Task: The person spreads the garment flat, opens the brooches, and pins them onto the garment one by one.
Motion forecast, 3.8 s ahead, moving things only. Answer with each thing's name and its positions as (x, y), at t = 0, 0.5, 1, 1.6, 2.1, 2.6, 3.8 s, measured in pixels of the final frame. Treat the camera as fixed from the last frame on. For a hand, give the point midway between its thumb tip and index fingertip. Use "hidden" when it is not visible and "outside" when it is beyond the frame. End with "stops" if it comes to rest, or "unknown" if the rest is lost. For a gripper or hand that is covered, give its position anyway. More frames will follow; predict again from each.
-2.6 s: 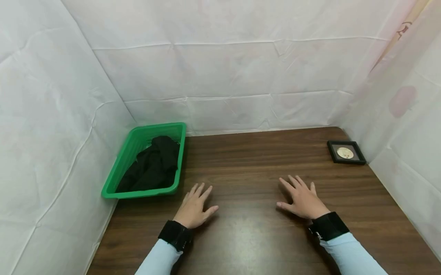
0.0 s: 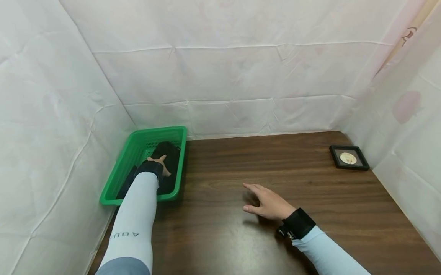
black button-up shirt: hidden hidden (168, 166) (168, 166) (166, 167) (164, 165) (171, 149)

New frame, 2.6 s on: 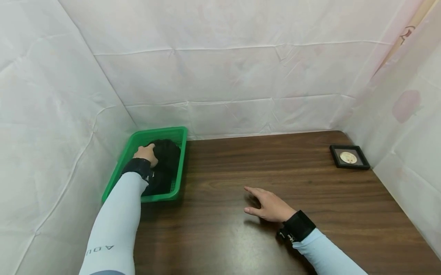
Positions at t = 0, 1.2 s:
black button-up shirt: (162, 165) (161, 142)
left hand: (150, 151) (149, 122)

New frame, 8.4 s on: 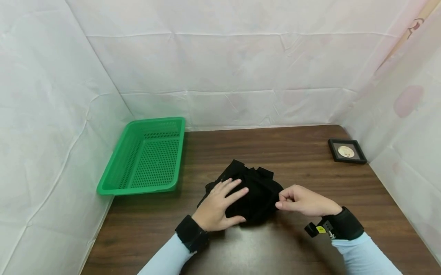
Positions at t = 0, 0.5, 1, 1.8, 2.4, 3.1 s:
left hand: (245, 204) (216, 168) (219, 175) (216, 182) (218, 167) (222, 150)
right hand: (285, 208) (270, 171) (246, 161) (240, 169) (247, 158) (258, 143)

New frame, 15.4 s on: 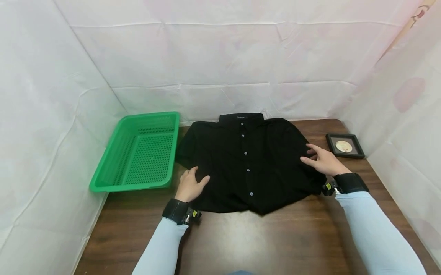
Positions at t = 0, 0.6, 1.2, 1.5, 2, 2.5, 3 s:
left hand: (201, 172) (193, 189) (199, 200) (198, 203) (193, 185) (190, 170) (188, 176)
right hand: (305, 151) (309, 167) (307, 183) (304, 185) (311, 173) (312, 163) (312, 167)

